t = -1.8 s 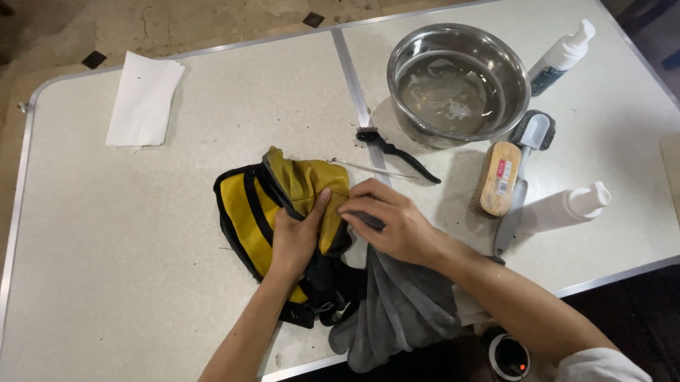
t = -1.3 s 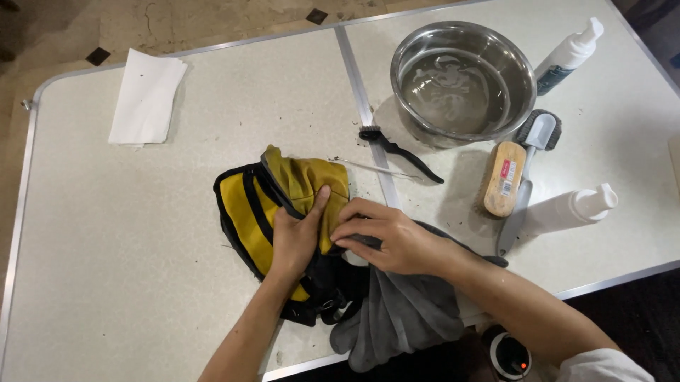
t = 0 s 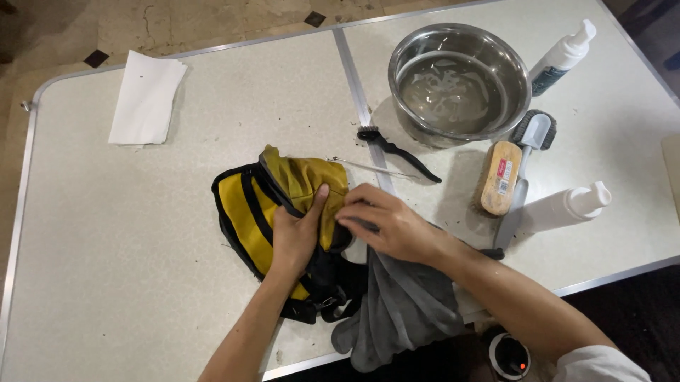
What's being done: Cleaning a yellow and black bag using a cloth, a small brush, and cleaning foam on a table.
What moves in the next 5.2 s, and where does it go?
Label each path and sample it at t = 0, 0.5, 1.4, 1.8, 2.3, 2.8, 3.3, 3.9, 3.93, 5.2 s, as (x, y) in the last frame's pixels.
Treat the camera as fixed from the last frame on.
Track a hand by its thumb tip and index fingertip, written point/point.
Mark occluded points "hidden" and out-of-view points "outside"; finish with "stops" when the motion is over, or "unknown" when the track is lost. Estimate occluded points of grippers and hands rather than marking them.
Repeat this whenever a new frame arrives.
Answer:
gray cloth: (403, 302) (402, 299) (403, 298) (404, 289) (403, 291) (404, 296) (404, 295) (403, 291) (403, 289) (401, 283)
left hand: (327, 190)/(330, 211) (330, 188)/(332, 210) (329, 184)/(323, 218) (326, 186)/(325, 207) (320, 182)/(324, 184) (319, 184)/(321, 185) (319, 184)/(322, 185) (319, 181)/(322, 185) (318, 181)/(322, 185) (311, 181)/(303, 173)
right hand: (341, 221)/(335, 214) (349, 207)/(343, 202) (349, 208)/(344, 202) (367, 183)/(359, 172) (354, 214)/(332, 214) (359, 232)/(336, 236) (340, 243)/(340, 240) (347, 223)/(340, 223) (346, 226)/(341, 224) (371, 178)/(372, 146)

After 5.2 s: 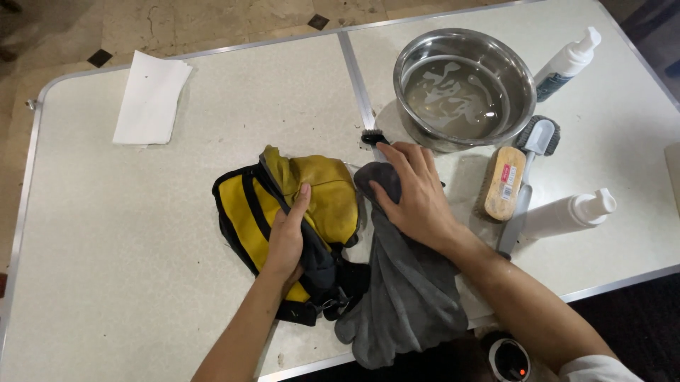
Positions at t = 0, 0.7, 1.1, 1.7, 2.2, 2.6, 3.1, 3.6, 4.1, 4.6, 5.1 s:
yellow and black bag: (287, 224) (287, 224) (290, 227) (292, 227) (293, 228) (293, 228) (293, 228) (284, 226) (294, 230) stops
gray cloth: (405, 286) (407, 291) (405, 298) (406, 296) (408, 303) (408, 302) (405, 295) (406, 294) (411, 298) stops
left hand: (316, 183)/(308, 175) (327, 190)/(331, 189) (341, 195)/(341, 211) (339, 189)/(333, 218) (335, 192)/(331, 222) (332, 196)/(334, 224) (335, 183)/(335, 217) (305, 193)/(309, 181) (331, 199)/(347, 193) (335, 211)/(346, 238) (348, 201)/(353, 237)
right hand: (376, 182)/(377, 149) (381, 186)/(397, 192) (356, 217)/(352, 194) (360, 208)/(355, 195) (349, 224)/(344, 214) (350, 220)/(345, 213) (364, 194)/(362, 180) (370, 198)/(367, 182) (357, 202)/(353, 193) (371, 185)/(368, 175) (352, 201)/(349, 192)

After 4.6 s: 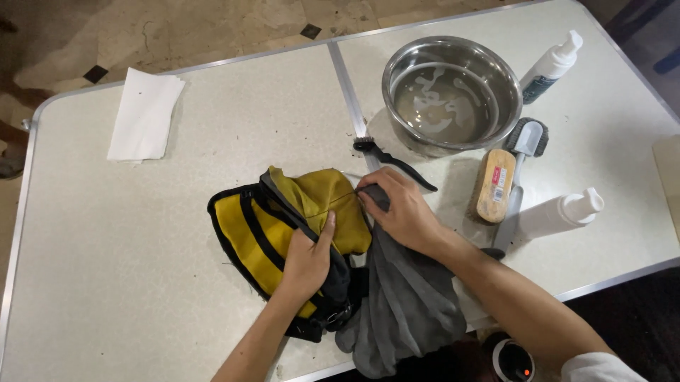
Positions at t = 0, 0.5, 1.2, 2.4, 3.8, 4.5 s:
left hand: (326, 220)/(339, 246) (338, 209)/(345, 244) (334, 207)/(356, 219) (324, 212)/(335, 207) (325, 207)/(344, 207) (324, 203)/(343, 209)
right hand: (361, 193)/(358, 183) (342, 209)/(339, 200) (348, 204)/(345, 195) (354, 207)/(351, 198) (339, 223)/(333, 216) (343, 229)/(339, 219)

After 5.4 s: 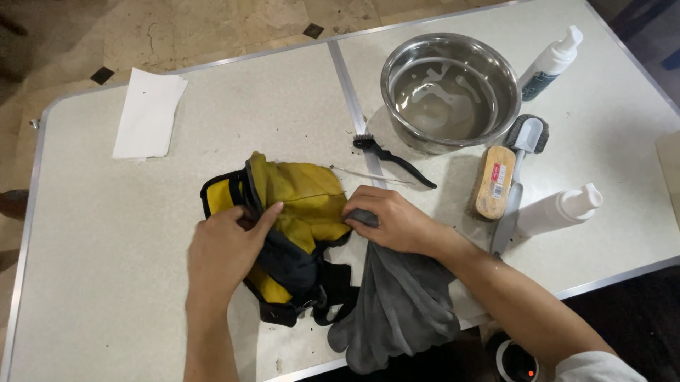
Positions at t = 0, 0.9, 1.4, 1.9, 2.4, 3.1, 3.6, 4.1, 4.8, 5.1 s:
yellow and black bag: (282, 229) (276, 234) stops
left hand: (283, 207)/(256, 231) (348, 250)/(325, 196) (345, 243)/(325, 195) (336, 237)/(315, 192) (341, 239)/(316, 186) (341, 246)/(317, 188) (341, 244)/(317, 189) (340, 247)/(316, 190) (341, 248)/(317, 190) (346, 252)/(317, 190)
right hand: (347, 220)/(340, 215) (340, 221)/(333, 216) (340, 225)/(329, 219) (340, 225)/(327, 219) (329, 224)/(314, 222) (336, 233)/(321, 228) (328, 214)/(319, 209) (332, 216)/(330, 213) (332, 213)/(333, 211) (342, 233)/(335, 233)

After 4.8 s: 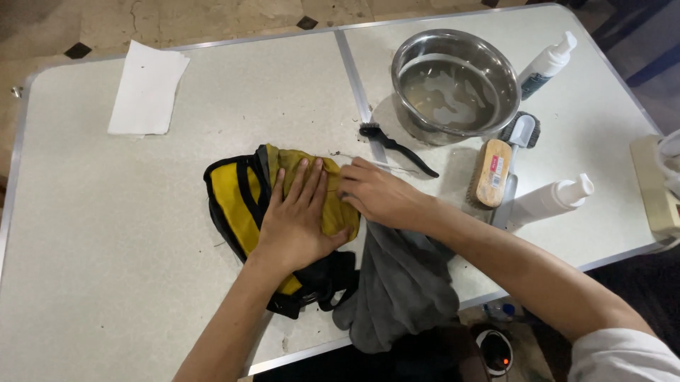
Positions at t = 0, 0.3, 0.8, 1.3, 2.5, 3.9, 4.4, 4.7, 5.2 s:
gray cloth: (401, 284) (404, 288) (399, 283) (403, 285) (404, 288) (405, 276) (405, 276) (403, 277) (411, 270)
thin metal pick: (379, 164) (379, 164) (379, 164) (379, 164) (379, 164) hidden hidden (358, 160) (380, 141)
left hand: (348, 231)/(325, 174) (353, 235)/(324, 174) (350, 232)/(325, 176) (350, 234)/(324, 176) (352, 232)/(327, 176) (359, 218)/(349, 185) (346, 214)/(346, 211) (342, 205)/(339, 181) (324, 187)/(293, 151)
right hand: (340, 197)/(340, 195) (349, 217)/(342, 217) (339, 201)/(337, 202) (333, 193)/(325, 194) (334, 198)/(324, 193) (333, 181)/(317, 162) (322, 167)/(311, 157) (370, 168)/(369, 159) (400, 147)/(389, 138)

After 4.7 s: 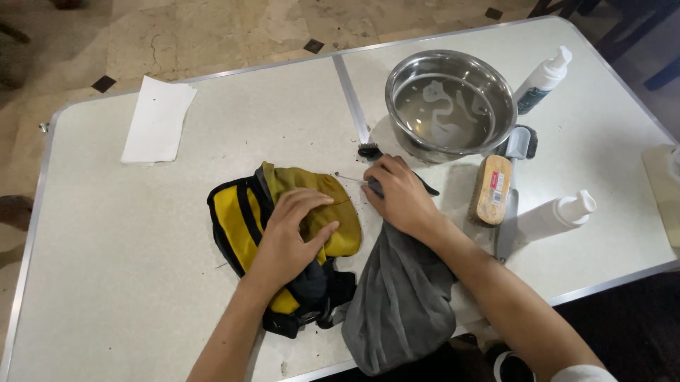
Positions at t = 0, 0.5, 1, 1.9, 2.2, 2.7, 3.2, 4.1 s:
thin metal pick: (356, 179) (375, 161) (359, 187) (346, 204) (342, 210) (339, 202) (344, 208) (347, 220)
left hand: (336, 226)/(333, 202) (320, 207)/(288, 174) (330, 233)/(319, 214) (336, 243)/(316, 202) (337, 242)/(316, 198) (337, 244)/(316, 199) (338, 242)/(324, 200) (339, 243)/(322, 202)
right hand: (367, 187)/(366, 178) (392, 167)/(380, 159) (360, 199)/(355, 196) (355, 215)/(362, 220) (351, 210)/(354, 213) (348, 207)/(348, 210) (356, 207)/(356, 211) (356, 215)/(352, 219)

